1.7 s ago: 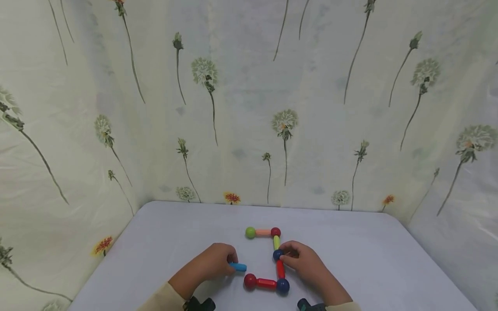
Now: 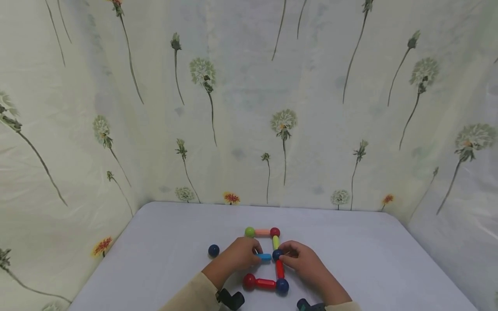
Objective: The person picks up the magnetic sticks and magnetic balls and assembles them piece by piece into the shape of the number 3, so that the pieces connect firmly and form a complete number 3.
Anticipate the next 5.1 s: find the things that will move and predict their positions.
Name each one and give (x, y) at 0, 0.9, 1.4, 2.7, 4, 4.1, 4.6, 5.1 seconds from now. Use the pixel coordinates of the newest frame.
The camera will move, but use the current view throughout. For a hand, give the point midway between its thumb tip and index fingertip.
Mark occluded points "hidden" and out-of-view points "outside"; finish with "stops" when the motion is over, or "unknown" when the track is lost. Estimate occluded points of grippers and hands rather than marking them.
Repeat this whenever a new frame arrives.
dark blue magnetic ball: (213, 251) (213, 251) (213, 251) (213, 251) (214, 251) (216, 252) (225, 253) (236, 257)
left hand: (271, 256) (272, 253) (269, 252) (234, 240) (226, 247) (228, 247) (237, 250) (247, 253)

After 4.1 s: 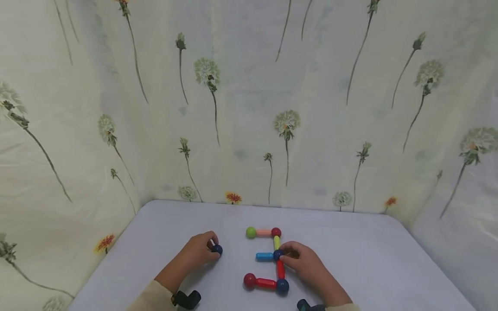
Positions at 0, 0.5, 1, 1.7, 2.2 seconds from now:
dark blue magnetic ball: (217, 251) (226, 252) (237, 257) (252, 256) (251, 255)
left hand: (230, 247) (238, 249) (248, 253) (263, 253) (262, 251)

